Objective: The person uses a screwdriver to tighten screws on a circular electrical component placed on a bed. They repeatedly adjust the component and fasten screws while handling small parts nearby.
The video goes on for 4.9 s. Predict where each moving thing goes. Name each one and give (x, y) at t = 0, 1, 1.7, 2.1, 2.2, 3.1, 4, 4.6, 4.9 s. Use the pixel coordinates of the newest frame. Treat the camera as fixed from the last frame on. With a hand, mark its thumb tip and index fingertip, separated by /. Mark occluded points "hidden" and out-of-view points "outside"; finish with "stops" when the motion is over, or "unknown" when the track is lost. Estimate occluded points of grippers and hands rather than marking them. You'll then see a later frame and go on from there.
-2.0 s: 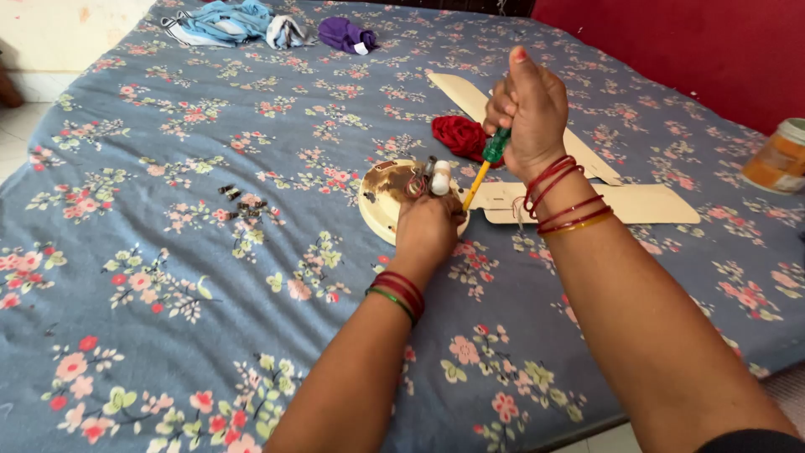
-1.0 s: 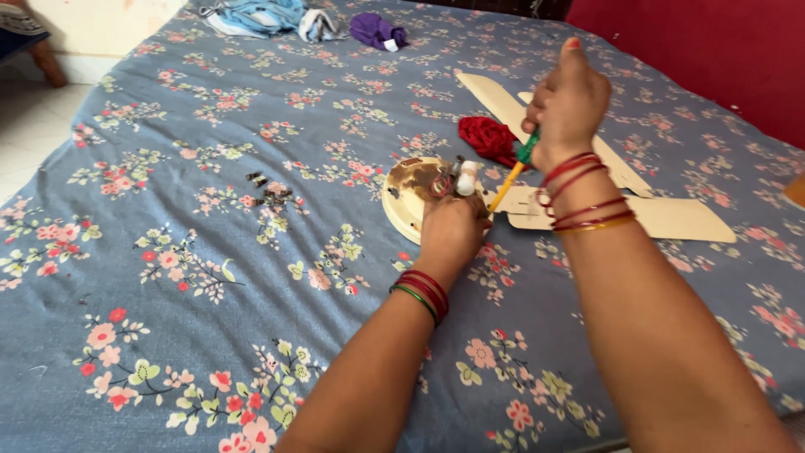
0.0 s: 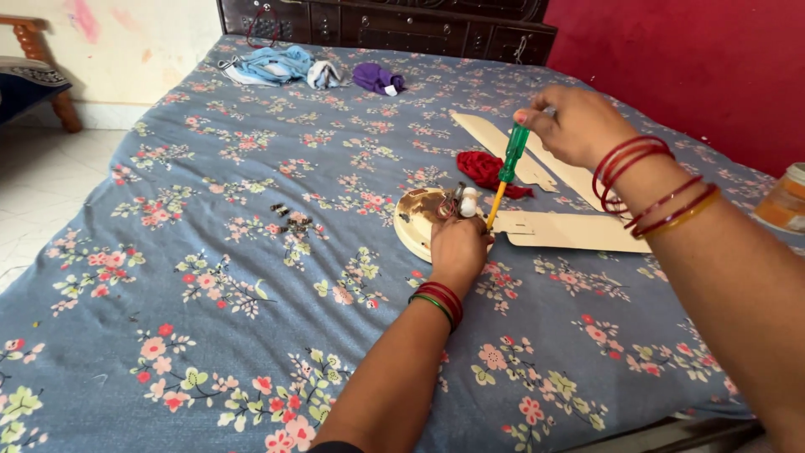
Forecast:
left hand: (490, 239)/(484, 234) (490, 239)/(483, 234) (489, 236)/(482, 229) (490, 235)/(482, 231) (490, 235)/(482, 231) (492, 240)/(480, 234) (500, 225)/(488, 226) stops
right hand: (517, 116)/(537, 111) (519, 140)/(528, 145) (513, 152)/(511, 153) (536, 80)/(545, 83) (532, 73)/(518, 100) (531, 72)/(532, 120) (540, 89)/(529, 117) (541, 81)/(532, 132) (525, 83)/(524, 128)

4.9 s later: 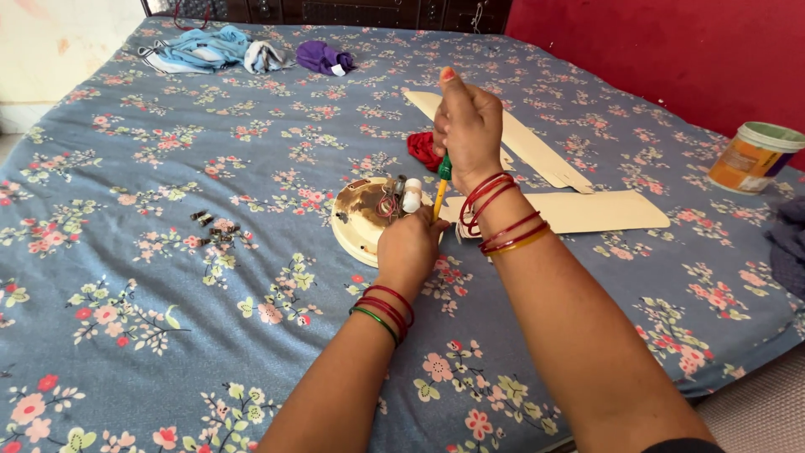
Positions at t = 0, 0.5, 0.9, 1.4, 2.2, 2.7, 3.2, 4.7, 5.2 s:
left hand: (445, 222)/(432, 226) (445, 224)/(431, 226) (444, 224)/(437, 228) (445, 226)/(436, 229) (443, 220)/(430, 226) (444, 221)/(429, 227) (441, 209)/(442, 203) (445, 212)/(433, 210) (450, 219)/(439, 212)
right hand: (450, 68)/(455, 120) (442, 71)/(460, 126) (474, 84)/(454, 100) (469, 75)/(457, 126) (436, 76)/(451, 116) (445, 81)/(471, 120) (470, 113)/(486, 89) (445, 73)/(467, 123) (443, 146)/(466, 144)

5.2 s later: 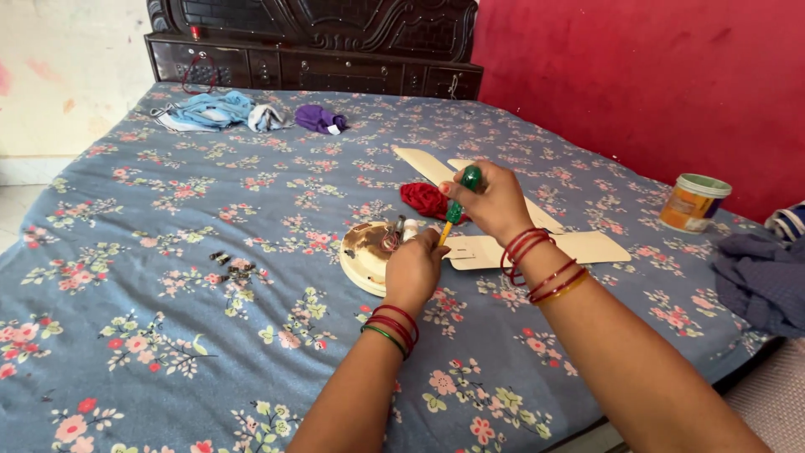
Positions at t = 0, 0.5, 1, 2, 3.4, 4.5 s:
left hand: (446, 247)/(437, 243) (443, 255)/(437, 247) (432, 256)/(429, 245) (395, 279)/(378, 238) (399, 277)/(377, 253) (398, 279)/(372, 256)
right hand: (441, 187)/(458, 186) (461, 184)/(472, 185) (476, 182)/(477, 182) (456, 191)/(483, 189) (469, 195)/(465, 192) (447, 190)/(471, 170)

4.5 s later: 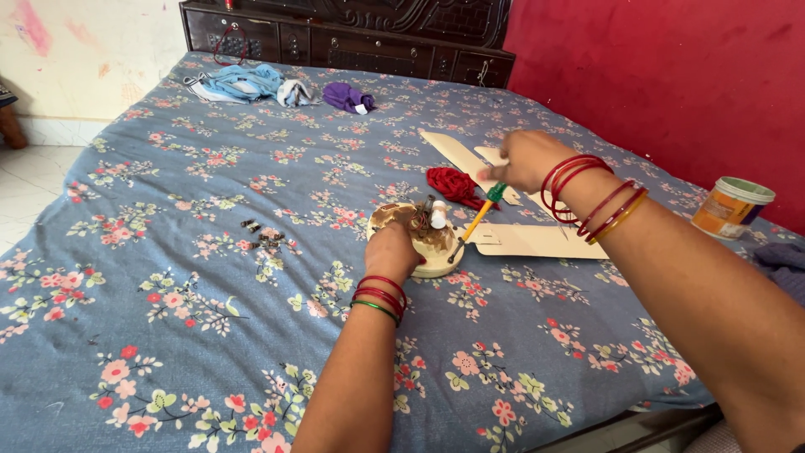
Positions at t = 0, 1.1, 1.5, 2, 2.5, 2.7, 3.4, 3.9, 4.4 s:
screwdriver with green handle and yellow shaft: (491, 200) (485, 195) (482, 196) (480, 195) (480, 194) (483, 194) (474, 190) stops
left hand: (424, 261)/(399, 236) (424, 258)/(400, 235) (423, 260)/(402, 236) (468, 235)/(466, 229) (467, 238)/(465, 233) stops
right hand: (482, 175)/(508, 156) (508, 166)/(495, 164) (496, 181)/(493, 169) (505, 170)/(482, 159) (489, 161)/(486, 126) (488, 162)/(493, 145) (477, 160)/(503, 131) (480, 161)/(489, 150) (484, 159)/(488, 155)

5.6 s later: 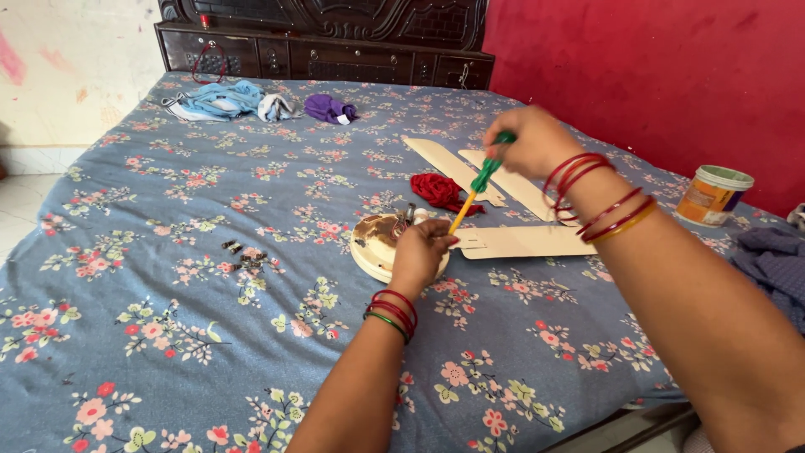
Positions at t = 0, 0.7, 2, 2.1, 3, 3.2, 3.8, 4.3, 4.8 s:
screwdriver with green handle and yellow shaft: (475, 190) (534, 258) (499, 272) stops
small dark screw: hidden hidden (432, 260) (435, 257) (433, 258) (432, 260) (439, 212) (414, 221) (386, 209)
left hand: (455, 237)/(448, 225) (410, 240)/(408, 235) (401, 249)/(388, 241) (399, 247)/(389, 243) (402, 250)/(393, 242) (403, 250)/(391, 242) (420, 226)/(415, 222) (412, 214)/(418, 213) (384, 210)/(391, 210)
right hand: (490, 154)/(489, 148) (566, 240)/(562, 248) (441, 269)/(438, 264) (442, 270)/(435, 264) (431, 272)/(435, 262) (438, 267)/(433, 262) (448, 212)/(441, 212) (424, 221)/(419, 221) (443, 273)/(435, 264)

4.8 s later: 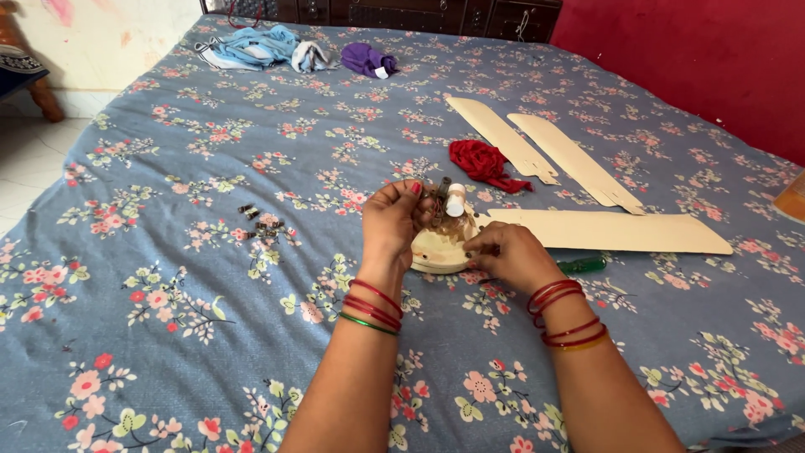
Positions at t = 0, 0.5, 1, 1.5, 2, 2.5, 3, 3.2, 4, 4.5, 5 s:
small dark screw: (416, 184) (439, 188) (435, 178) (437, 182) (438, 192) (428, 189) (303, 165) (285, 180) hidden hidden hidden
left hand: (414, 184)/(421, 185) (429, 195)/(431, 189) (420, 185)/(432, 180) (423, 184)/(432, 185) (427, 189)/(427, 190) (415, 190)/(413, 192) (275, 194)/(275, 191) (269, 200)/(263, 195) (282, 190)/(274, 182) (433, 207)/(408, 185) (417, 212)/(385, 190)
right hand: (476, 261)/(468, 250) (475, 185)/(469, 181) (451, 169)/(444, 161) (448, 179)/(443, 172) (445, 194)/(442, 179) (436, 191)/(431, 184) (315, 165)/(313, 167) (292, 179)/(292, 181) (304, 190)/(303, 187) (479, 146)/(471, 140) (474, 277)/(465, 276)

